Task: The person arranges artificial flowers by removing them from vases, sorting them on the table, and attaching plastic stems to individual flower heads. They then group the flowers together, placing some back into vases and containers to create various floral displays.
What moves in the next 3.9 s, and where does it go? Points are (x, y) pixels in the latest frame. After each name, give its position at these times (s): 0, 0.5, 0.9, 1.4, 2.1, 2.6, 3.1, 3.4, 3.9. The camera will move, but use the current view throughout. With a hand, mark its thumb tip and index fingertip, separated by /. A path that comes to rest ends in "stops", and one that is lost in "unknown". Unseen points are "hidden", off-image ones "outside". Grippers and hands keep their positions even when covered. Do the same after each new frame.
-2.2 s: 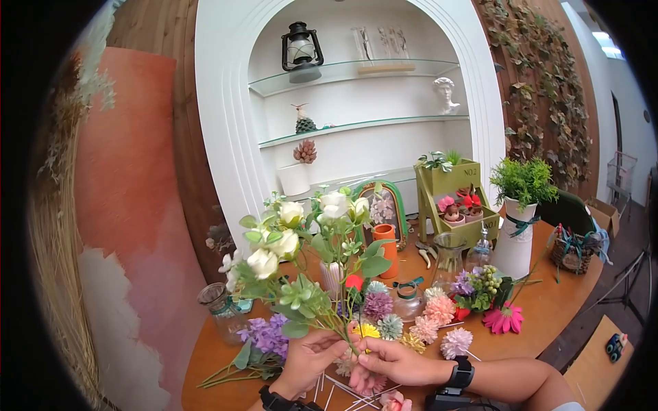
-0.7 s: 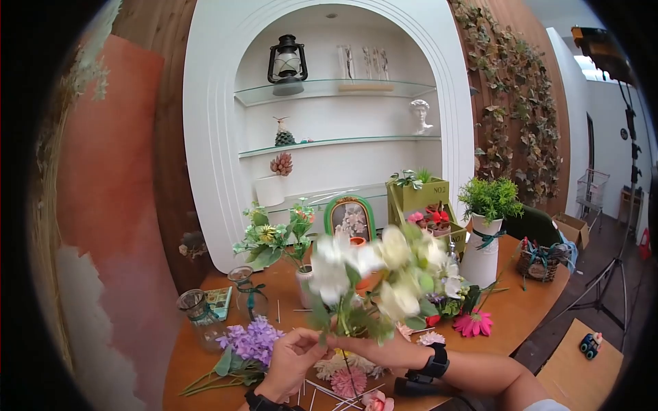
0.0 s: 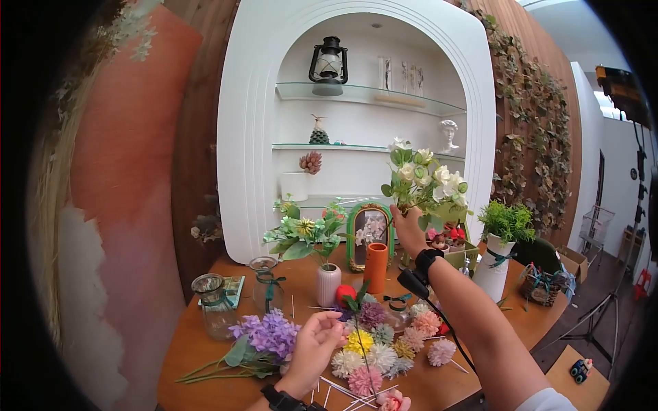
white rose bouquet: (424, 185) (382, 217) stops
red rose stem: (351, 302) (351, 302) (351, 302) (359, 293) (338, 253) (300, 305) (302, 315) (303, 308) (303, 305)
left hand: (340, 325)/(339, 316) (344, 328)/(342, 318) (345, 333)/(346, 326) (357, 347)/(359, 341) (359, 345)/(362, 338) (260, 304)/(303, 297) (280, 309)/(302, 304) (288, 311)/(306, 301) (296, 311)/(312, 315)
right hand: (390, 210)/(403, 210) (394, 282)/(403, 284) (374, 354)/(370, 345) (381, 347)/(376, 342) (392, 335)/(385, 326) (392, 335)/(383, 330) (398, 331)/(391, 323) stops

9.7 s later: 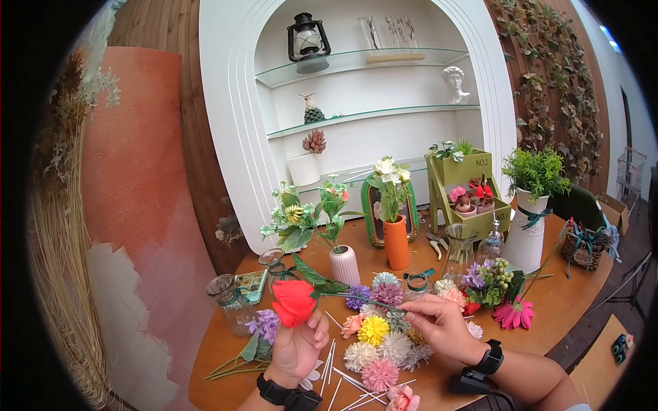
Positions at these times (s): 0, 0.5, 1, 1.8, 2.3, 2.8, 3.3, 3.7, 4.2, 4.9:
red rose stem: (307, 297) (309, 279) (295, 296) (296, 290) (293, 287) (260, 272) (155, 214) (140, 215) (171, 261) (174, 266)
left hand: (289, 310)/(308, 306) (267, 304)/(306, 313) (323, 321)/(337, 300) (342, 326)/(353, 319) (330, 319)/(340, 322) (300, 306)/(307, 304) (187, 245)/(193, 245) (169, 236)/(175, 238) (197, 270)/(197, 290) (327, 381)/(317, 374)

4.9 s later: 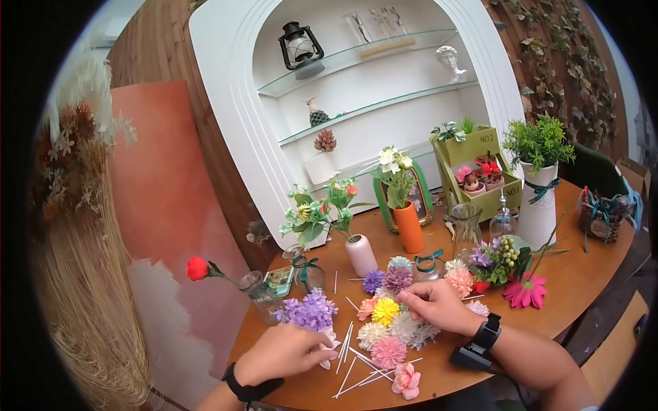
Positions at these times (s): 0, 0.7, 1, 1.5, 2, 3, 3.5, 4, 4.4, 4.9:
magenta dahlia stem: (525, 289) (525, 289) (525, 289) (525, 289) (525, 289) (443, 239) (371, 282) (351, 316) (327, 308) (324, 292)
left hand: (333, 356)/(326, 350) (319, 297)/(322, 323) (322, 297)/(324, 324) (325, 298)/(327, 324) (327, 299)/(330, 324) (330, 298)/(334, 320) (330, 299)/(337, 291) (330, 310)/(333, 297) (319, 301)/(318, 288) (304, 300)/(324, 287)
right hand: (402, 297)/(400, 304) (397, 306)/(393, 312) (402, 296)/(400, 298) (512, 249)/(499, 242) (553, 238)/(545, 239) (501, 227)/(502, 216) (414, 272)/(419, 264) (419, 290)/(419, 278) (422, 291)/(411, 282) (423, 287)/(419, 279)

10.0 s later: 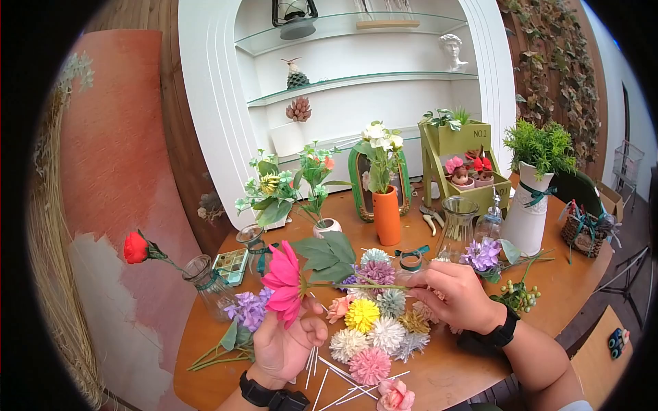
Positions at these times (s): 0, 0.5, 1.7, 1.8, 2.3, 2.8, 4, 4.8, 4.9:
magenta dahlia stem: (290, 284) (331, 214) (502, 87) (492, 87) (459, 90) (444, 96) (466, 195) (455, 201) (455, 201)
right hand: (417, 294)/(413, 284) (427, 277)/(424, 265) (472, 177)/(479, 163) (473, 176)/(479, 160) (470, 183)/(475, 161) (466, 183)/(468, 173) (473, 222)/(477, 197) (390, 320)/(389, 314) (375, 319)/(372, 313)

